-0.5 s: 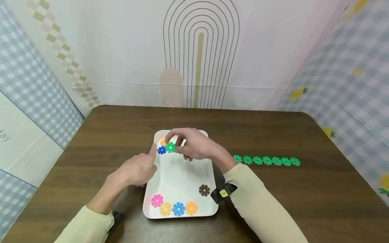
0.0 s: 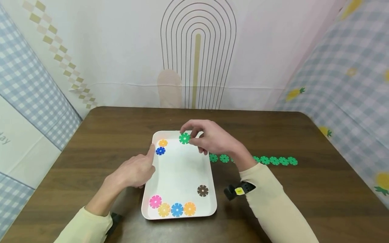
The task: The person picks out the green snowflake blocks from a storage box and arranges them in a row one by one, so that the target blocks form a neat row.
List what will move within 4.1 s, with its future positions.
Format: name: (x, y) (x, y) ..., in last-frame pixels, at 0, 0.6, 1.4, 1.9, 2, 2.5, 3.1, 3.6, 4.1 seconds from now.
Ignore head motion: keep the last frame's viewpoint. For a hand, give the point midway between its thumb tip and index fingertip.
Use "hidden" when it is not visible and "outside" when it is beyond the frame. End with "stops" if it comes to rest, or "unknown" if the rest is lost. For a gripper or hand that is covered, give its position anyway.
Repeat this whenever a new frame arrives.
green snowflake block: (185, 138) (209, 141) (239, 146) (260, 145) (265, 145) (288, 146) (295, 152) (303, 157) (302, 160)
right hand: (187, 138) (211, 141) (240, 145) (261, 145) (267, 144) (289, 146) (295, 151) (303, 156) (305, 159)

